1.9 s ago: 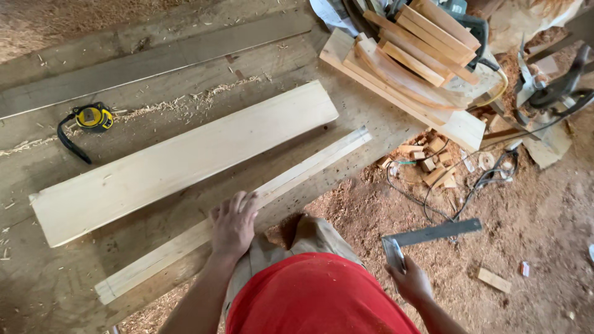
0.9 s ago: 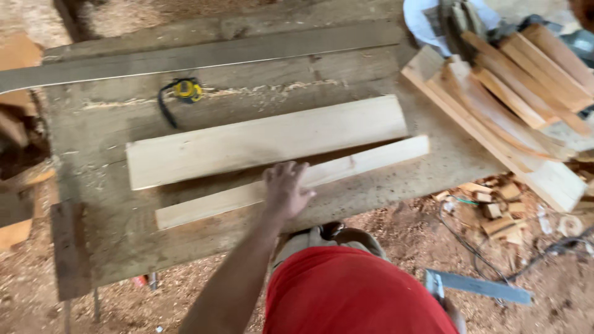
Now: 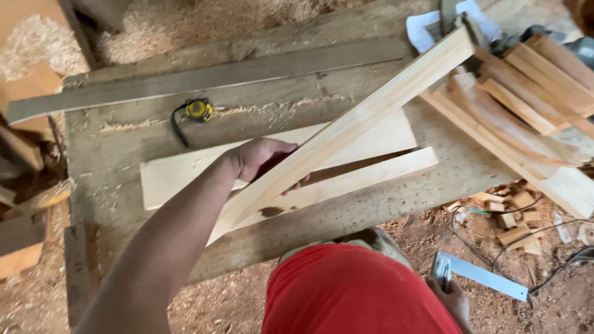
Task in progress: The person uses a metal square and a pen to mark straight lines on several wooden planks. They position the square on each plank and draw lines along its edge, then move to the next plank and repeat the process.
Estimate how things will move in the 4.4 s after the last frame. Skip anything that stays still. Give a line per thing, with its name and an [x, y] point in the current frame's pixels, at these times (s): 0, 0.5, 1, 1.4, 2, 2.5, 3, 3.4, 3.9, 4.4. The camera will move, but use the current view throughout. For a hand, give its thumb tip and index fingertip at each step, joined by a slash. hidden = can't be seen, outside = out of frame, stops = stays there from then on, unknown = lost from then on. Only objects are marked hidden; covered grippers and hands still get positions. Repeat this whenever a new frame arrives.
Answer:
metal try square: [469, 272] [471, 275] [463, 264] [467, 255] [483, 214] [481, 199] [450, 186] [426, 168] [424, 153] [425, 149]
blue and white pen: hidden hidden hidden hidden hidden [434, 201] [465, 185] [439, 179] [467, 184] [469, 166]
narrow wooden plank: [320, 148] [311, 144] [304, 180] [303, 185] [302, 186] [319, 193] stops
left hand: [298, 144]/[313, 166] [298, 135]/[310, 154] [329, 184]/[327, 156] [326, 190]/[326, 161] [329, 193]/[326, 164] [426, 201]/[430, 202] [426, 164]/[420, 163] [403, 154]/[398, 136] [397, 154]/[392, 137] [399, 151]/[394, 134]
right hand: [425, 272]/[436, 280] [421, 274]/[432, 272] [419, 273]/[430, 280] [425, 268]/[434, 273] [432, 245]/[443, 239] [418, 213]/[427, 205] [460, 197]/[457, 197] [432, 185]/[429, 188] [454, 185]/[456, 190] [457, 167]/[454, 171]

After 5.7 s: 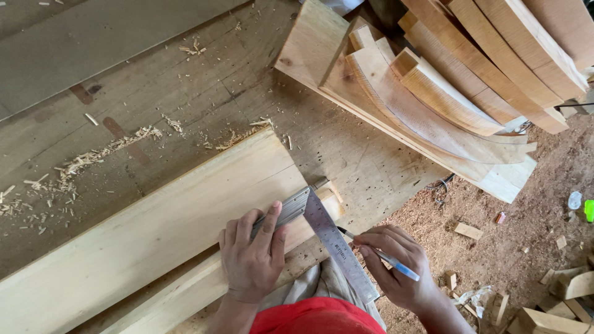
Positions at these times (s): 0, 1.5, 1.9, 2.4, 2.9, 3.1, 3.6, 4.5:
metal try square: [327, 229] [345, 225] [343, 225] [342, 223] [341, 223] [343, 224] [338, 219] [416, 207]
blue and white pen: [382, 255] [402, 241] [385, 231] [381, 228] [381, 231] [398, 248] [371, 241] [436, 254]
narrow wooden plank: [200, 286] [200, 286] [200, 286] [200, 286] [200, 286] [200, 286] [200, 286] [164, 294]
left hand: [286, 228]/[277, 203] [302, 223]/[294, 195] [302, 224]/[292, 195] [301, 223]/[292, 195] [301, 223]/[291, 197] [301, 223]/[292, 197] [302, 223]/[293, 197] [235, 272]/[231, 239]
right hand: [362, 247]/[360, 240] [391, 236]/[385, 225] [371, 227]/[366, 213] [365, 222]/[361, 209] [366, 226]/[360, 215] [380, 241]/[376, 234] [343, 250]/[364, 242] [403, 252]/[423, 252]

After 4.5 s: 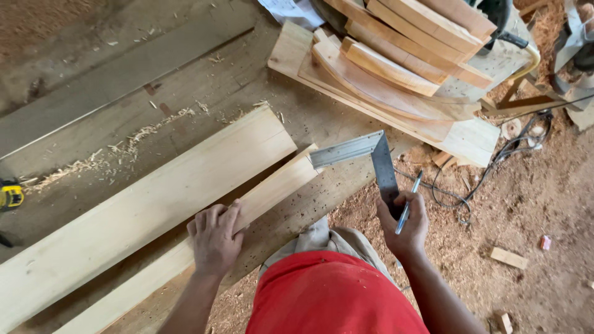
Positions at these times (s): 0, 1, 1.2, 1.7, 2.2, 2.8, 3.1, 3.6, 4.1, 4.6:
metal try square: [382, 162] [373, 162] [351, 165] [308, 175] [301, 171] [300, 168] [301, 170] [301, 170] [301, 172] [311, 164]
blue and white pen: [408, 202] [398, 206] [381, 203] [347, 201] [366, 192] [349, 175] [344, 181] [342, 181] [350, 186] [342, 188]
narrow wooden plank: [186, 252] [180, 253] [181, 255] [200, 228] stops
left hand: [241, 236]/[236, 202] [241, 227]/[235, 209] [254, 219]/[241, 195] [271, 173]/[258, 160] [270, 176]/[257, 155] [272, 179]/[257, 153] [272, 178]/[258, 158] [271, 178]/[257, 158] [271, 179]/[256, 159] [263, 176]/[240, 153]
right hand: [380, 204]/[398, 203] [368, 206]/[386, 204] [355, 206]/[370, 201] [323, 212]/[337, 203] [346, 194]/[350, 191] [344, 172]/[335, 164] [338, 176]/[336, 169] [329, 177]/[327, 174] [339, 182]/[337, 182] [319, 197]/[336, 186]

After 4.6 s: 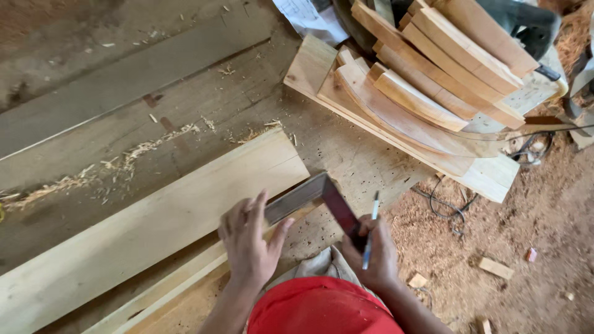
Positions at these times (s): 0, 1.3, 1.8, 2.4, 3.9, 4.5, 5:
metal try square: [336, 201] [438, 235] [412, 222] [337, 263] [307, 162] stops
blue and white pen: [370, 232] [440, 279] [423, 262] [398, 274] [359, 214] [369, 220] [374, 215]
narrow wooden plank: [190, 266] [220, 198] [190, 251] [195, 256] stops
left hand: [289, 220]/[265, 195] [201, 287]/[167, 251] [203, 280]/[188, 241] [306, 296]/[303, 274] [325, 227]/[334, 189] [322, 225]/[334, 190] [319, 225]/[333, 191]
right hand: [344, 238]/[364, 230] [415, 268]/[431, 273] [396, 258]/[413, 258] [366, 285]/[383, 280] [342, 216]/[339, 216] [352, 221]/[351, 218] [365, 214]/[354, 217]

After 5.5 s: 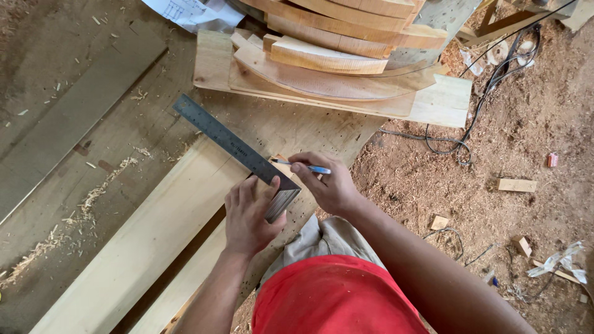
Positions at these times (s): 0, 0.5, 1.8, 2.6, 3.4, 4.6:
metal try square: [248, 155] [247, 154] [318, 138] [239, 164] [238, 154] [236, 154]
blue and white pen: [304, 166] [311, 162] [360, 177] [297, 183] [299, 182] [311, 184]
left hand: [282, 215]/[277, 178] [281, 215]/[277, 178] [246, 230]/[230, 219] [292, 221]/[269, 182] [281, 216]/[274, 181] [280, 216]/[274, 184]
right hand: [295, 167]/[293, 161] [301, 161]/[298, 160] [346, 183]/[342, 186] [287, 192]/[288, 198] [284, 193]/[282, 193] [299, 186]/[295, 177]

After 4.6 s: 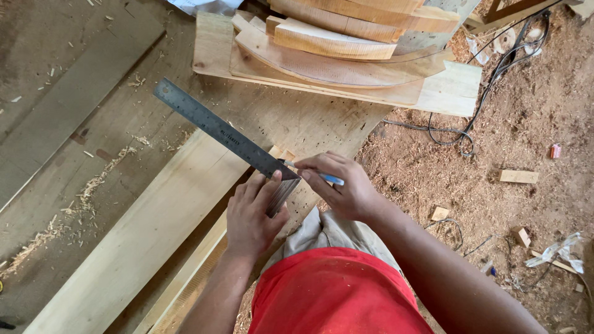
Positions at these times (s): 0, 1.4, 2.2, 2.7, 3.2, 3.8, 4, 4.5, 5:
metal try square: [239, 144] [234, 143] [252, 138] [249, 137] [249, 136] [249, 133] [250, 134] [246, 132] [245, 131]
blue and white pen: [317, 174] [334, 186] [311, 167] [311, 164] [310, 164] [331, 138] [321, 143] [305, 144] [306, 141]
left hand: [283, 208]/[278, 174] [265, 197]/[259, 173] [295, 194]/[278, 157] [292, 194]/[276, 158] [291, 193]/[277, 158] [284, 193]/[276, 158] stops
right hand: [305, 177]/[301, 168] [317, 196]/[322, 190] [298, 172]/[297, 178] [296, 172]/[292, 167] [296, 174]/[292, 168] [315, 137]/[317, 142] [307, 134]/[310, 139] [298, 147]/[297, 142] [300, 142]/[298, 140]

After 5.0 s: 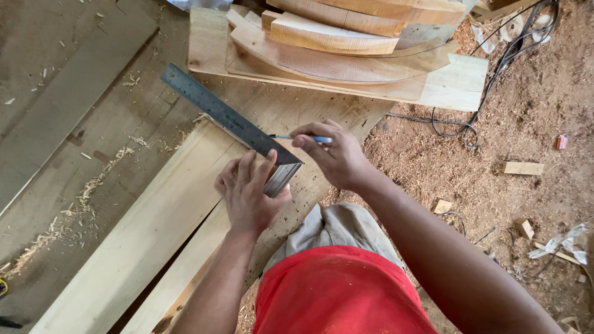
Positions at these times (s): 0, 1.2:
blue and white pen: [304, 138] [343, 136]
right hand: [298, 140]/[296, 137] [328, 138]/[334, 149]

